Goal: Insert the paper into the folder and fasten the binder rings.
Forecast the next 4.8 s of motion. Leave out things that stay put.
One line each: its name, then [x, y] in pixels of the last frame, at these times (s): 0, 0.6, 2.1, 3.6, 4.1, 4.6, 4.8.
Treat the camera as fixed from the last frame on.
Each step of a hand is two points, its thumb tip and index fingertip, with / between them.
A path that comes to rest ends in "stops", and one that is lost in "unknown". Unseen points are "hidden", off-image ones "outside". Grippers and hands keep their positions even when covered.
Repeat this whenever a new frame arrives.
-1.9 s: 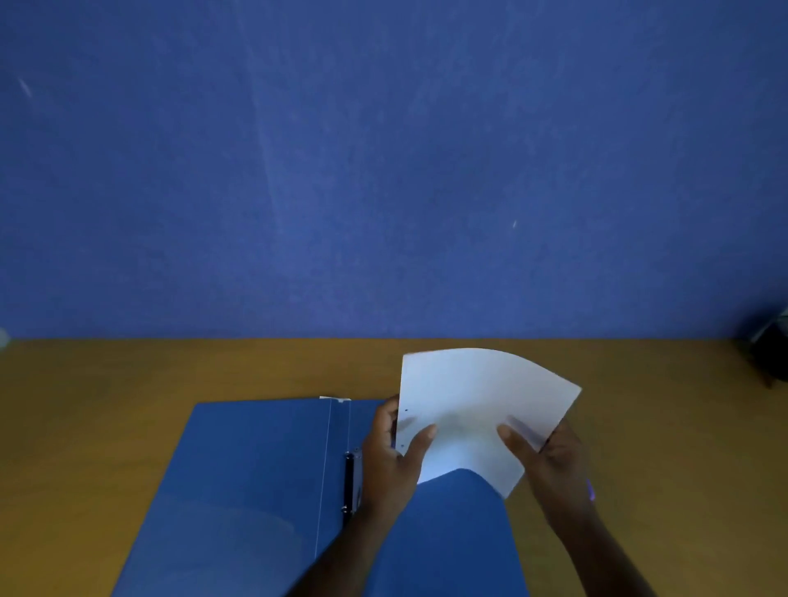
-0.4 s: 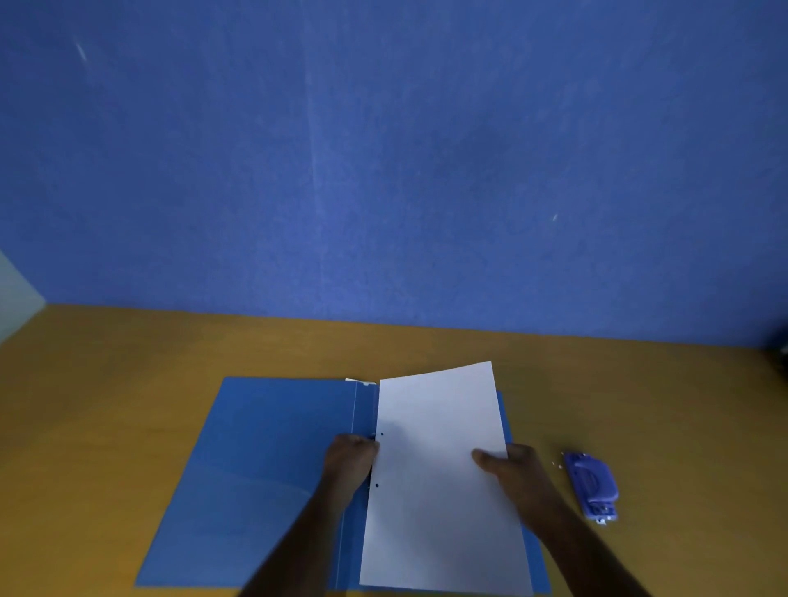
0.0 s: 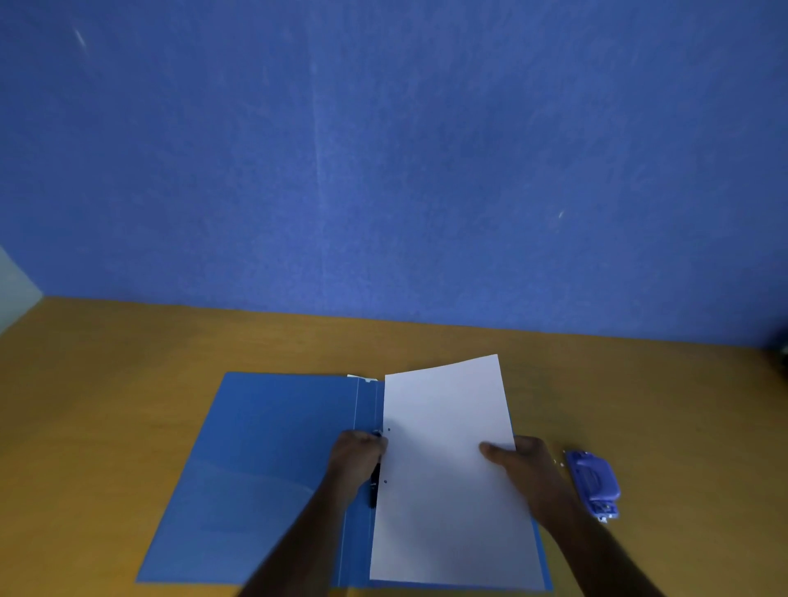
left hand: [383, 444]/[381, 458] [386, 444]/[384, 457] [382, 487]/[384, 475] [394, 465]/[373, 458] [390, 433]/[363, 444] [374, 505]/[371, 428] [375, 499]/[373, 427]
right hand: [481, 448]/[479, 452] [479, 443]/[478, 446] [480, 437]/[479, 439] [478, 466]/[507, 473] [438, 448]/[458, 430] [392, 492]/[398, 426] [392, 490]/[396, 427]

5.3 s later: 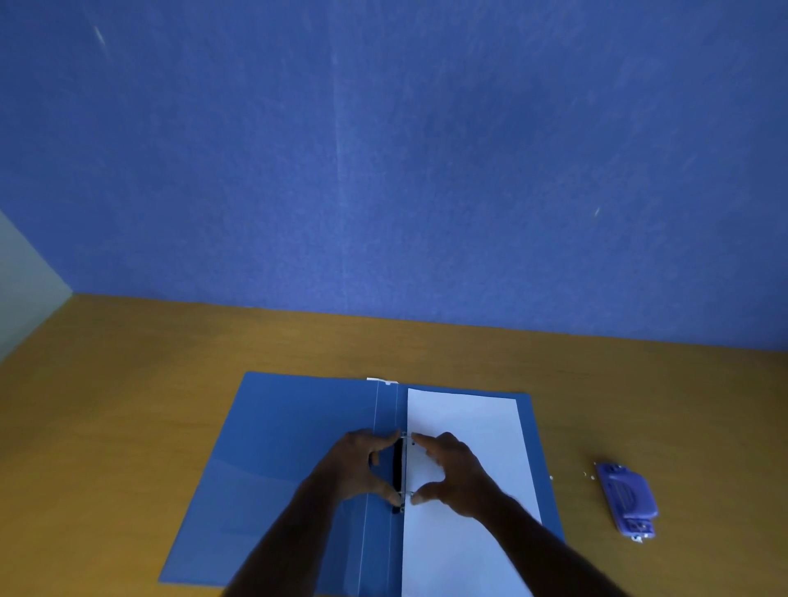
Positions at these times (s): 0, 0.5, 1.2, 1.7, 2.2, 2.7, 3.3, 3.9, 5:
black binder clamp bar: [398, 474] [398, 474] [399, 472] [410, 473] [414, 476] [413, 476] [412, 472] stops
left hand: [401, 507]/[397, 429] [407, 493]/[394, 429] [406, 461]/[384, 457] [425, 464]/[406, 458] [430, 471]/[410, 460] [433, 458]/[409, 456] [404, 453]/[407, 441] [406, 442]/[405, 442] [402, 447]/[407, 440]
right hand: [410, 499]/[414, 432] [412, 503]/[419, 430] [416, 497]/[423, 432] [411, 512]/[423, 429] [409, 524]/[418, 431] [408, 519]/[416, 435] [407, 514]/[412, 435] [407, 507]/[413, 428] [409, 510]/[424, 415]

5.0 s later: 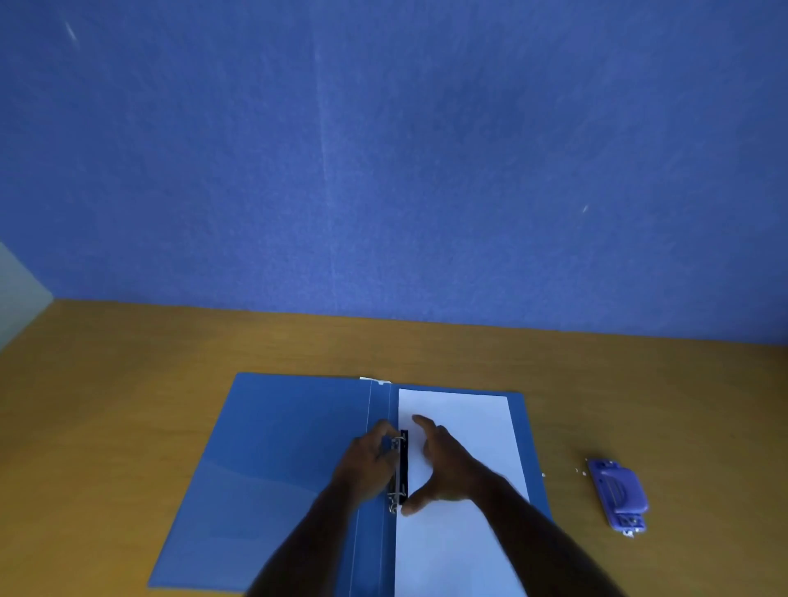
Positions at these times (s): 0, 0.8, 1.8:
left hand: [393, 449]/[398, 442] [413, 518]/[398, 425] [422, 502]/[403, 419]
right hand: [401, 512]/[415, 415] [412, 515]/[422, 422] [427, 465]/[452, 410]

